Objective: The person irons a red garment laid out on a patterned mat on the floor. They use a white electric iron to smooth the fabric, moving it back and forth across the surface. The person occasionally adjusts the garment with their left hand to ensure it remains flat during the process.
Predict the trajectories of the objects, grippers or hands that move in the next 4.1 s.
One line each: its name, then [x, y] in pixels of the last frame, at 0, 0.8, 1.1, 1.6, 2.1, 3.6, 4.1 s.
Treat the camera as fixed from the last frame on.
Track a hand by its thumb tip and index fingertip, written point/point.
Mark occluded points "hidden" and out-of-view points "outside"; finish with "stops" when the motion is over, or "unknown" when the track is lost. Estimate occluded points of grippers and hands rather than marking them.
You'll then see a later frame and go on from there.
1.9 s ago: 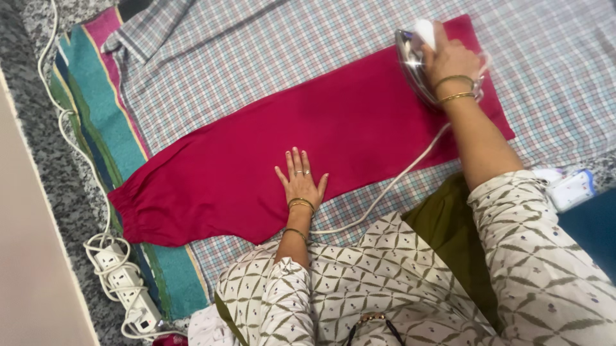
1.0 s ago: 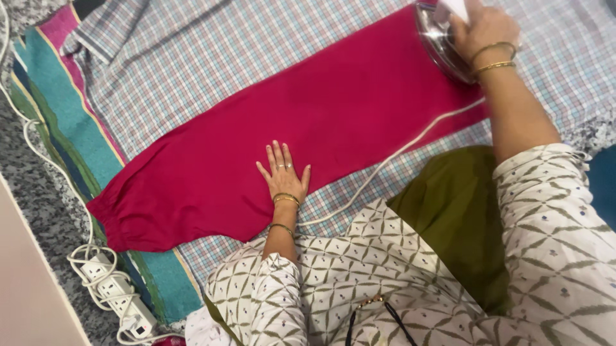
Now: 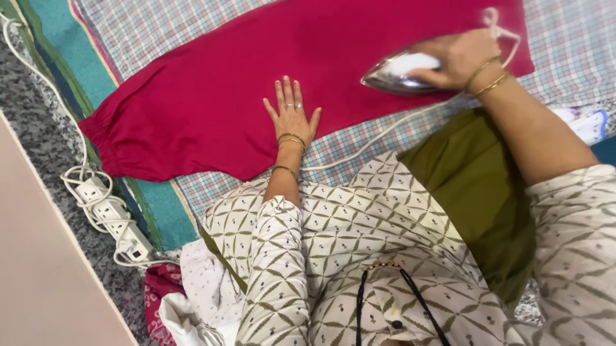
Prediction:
white and chrome electric iron: [416, 70] [355, 110] [383, 91] [473, 59] [581, 31] outside outside
red trousers: [303, 75] [303, 75] [303, 75] [303, 75] [303, 75] [268, 78] [260, 66]
left hand: [319, 108]/[294, 81] [293, 93]/[274, 76] [317, 106]/[296, 79] [325, 116]/[311, 85] [326, 119]/[311, 88] [305, 127]/[315, 89] [272, 136]/[250, 116]
right hand: [411, 74]/[419, 47] [336, 125]/[342, 100] [371, 98]/[381, 80] [472, 62]/[485, 40] [581, 13]/outside [397, 23]/outside [407, 35]/[419, 26]

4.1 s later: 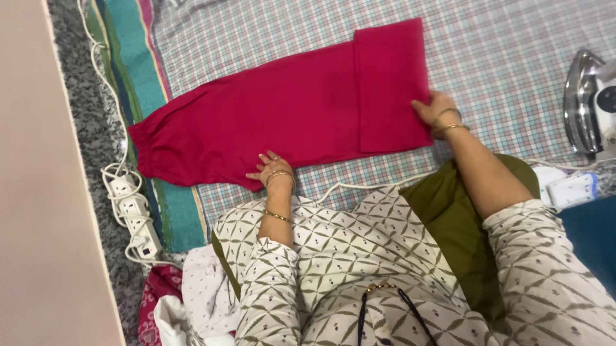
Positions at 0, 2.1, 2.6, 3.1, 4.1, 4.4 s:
white and chrome electric iron: [593, 103] hidden hidden [354, 143] stops
red trousers: [284, 111] [340, 115] [297, 141] [167, 199] stops
left hand: [284, 171]/[267, 151] [235, 198]/[232, 189] [223, 199]/[204, 180] [204, 187]/[178, 186] [210, 172]/[187, 162] [223, 157]/[195, 138]

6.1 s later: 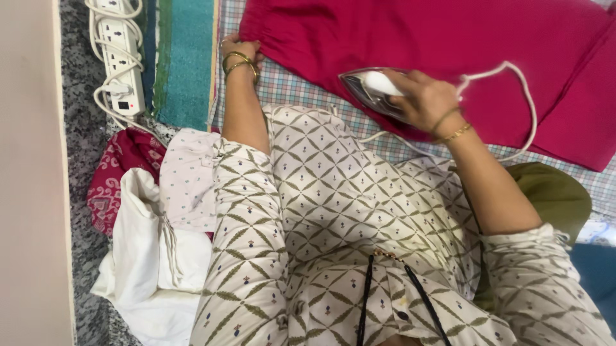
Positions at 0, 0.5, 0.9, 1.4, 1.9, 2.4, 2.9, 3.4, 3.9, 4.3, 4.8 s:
white and chrome electric iron: [387, 93] [336, 72] [315, 60] [312, 63] [390, 97] [383, 74] [331, 38] [339, 42] [403, 107] [412, 107] [414, 100]
red trousers: [433, 53] [430, 52] [436, 59] [441, 60] [444, 50] [459, 65] [490, 66] [492, 72] stops
left hand: [257, 43]/[241, 35] [260, 40]/[242, 31] [238, 32]/[230, 24] [245, 31]/[224, 21] [290, 38]/[283, 33] [283, 44]/[287, 49] [286, 44]/[299, 39] [280, 44]/[285, 48] [284, 40]/[296, 44] stops
right hand: [392, 100]/[386, 73] [336, 74]/[330, 42] [311, 60]/[303, 29] [320, 66]/[307, 33] [407, 102]/[392, 76] [393, 85]/[389, 48] [336, 46]/[322, 2] [344, 50]/[336, 11] [409, 112]/[407, 79] [417, 112]/[417, 80] [417, 105]/[421, 71]

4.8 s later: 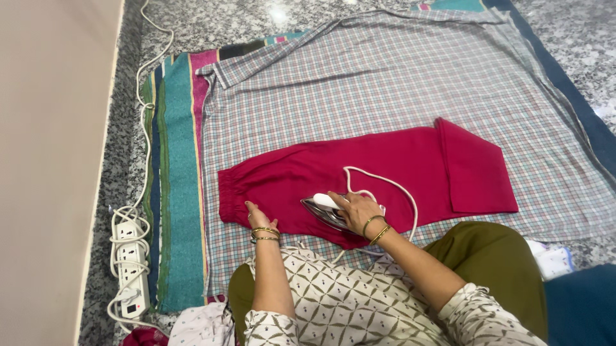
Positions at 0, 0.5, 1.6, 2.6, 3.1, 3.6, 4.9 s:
white and chrome electric iron: [336, 210] [331, 202] [329, 199] [335, 210] [319, 189] [276, 180] [363, 198]
red trousers: [368, 182] [368, 182] [368, 182] [368, 182] [368, 182] [375, 166] [373, 180]
left hand: [245, 202]/[256, 204] [245, 200]/[255, 202] [244, 200]/[252, 202] [241, 199]/[248, 201] [239, 203]/[247, 201] [236, 205]/[237, 203] [257, 198]/[257, 202]
right hand: [339, 212]/[331, 191] [334, 204]/[326, 183] [332, 201]/[324, 180] [334, 211]/[331, 191] [317, 189]/[313, 169] [273, 182]/[267, 164] [365, 200]/[361, 180]

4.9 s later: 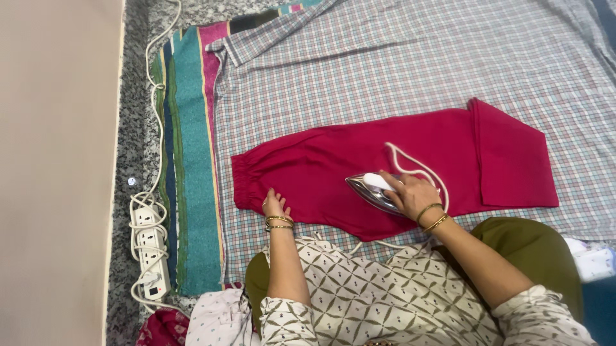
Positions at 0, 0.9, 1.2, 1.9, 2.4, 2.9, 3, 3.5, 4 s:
white and chrome electric iron: [383, 191] [384, 194] [383, 193] [380, 182] [362, 152] [358, 147] [358, 150] [365, 179] [367, 182]
left hand: [271, 188]/[271, 190] [328, 215]/[297, 184] [329, 221]/[298, 185] [327, 220]/[299, 184] [327, 222]/[298, 186] [327, 223]/[299, 187] [328, 222]/[299, 187] [327, 221]/[298, 186] [325, 215]/[293, 184]
right hand: [386, 193]/[381, 172] [386, 194]/[382, 172] [386, 193]/[382, 172] [382, 183]/[380, 161] [360, 150]/[362, 131] [355, 144]/[358, 124] [356, 148]/[359, 128] [365, 178]/[365, 157] [367, 182]/[367, 160]

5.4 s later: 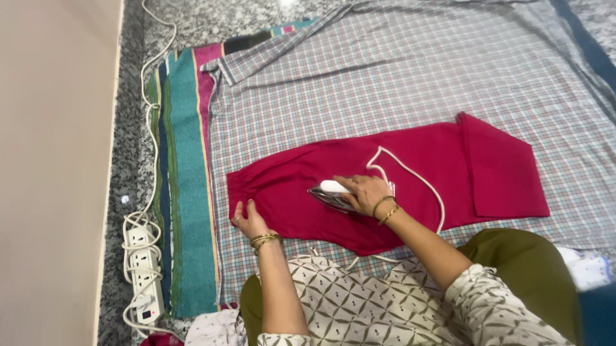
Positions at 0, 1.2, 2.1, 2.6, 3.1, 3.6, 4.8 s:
white and chrome electric iron: [344, 195] [273, 174] [278, 181] [286, 174] [262, 163] [276, 162] [316, 178]
red trousers: [387, 185] [385, 190] [359, 187] [364, 188] [377, 186] [380, 187] [378, 193]
left hand: [251, 202]/[245, 203] [255, 202]/[247, 213] [242, 196]/[223, 216] [248, 195]/[233, 205] [265, 203]/[260, 216] [269, 202]/[262, 217] [274, 200]/[268, 208]
right hand: [341, 196]/[336, 177] [268, 175]/[264, 156] [277, 183]/[270, 164] [289, 175]/[282, 157] [259, 164]/[255, 146] [273, 162]/[268, 143] [315, 177]/[311, 157]

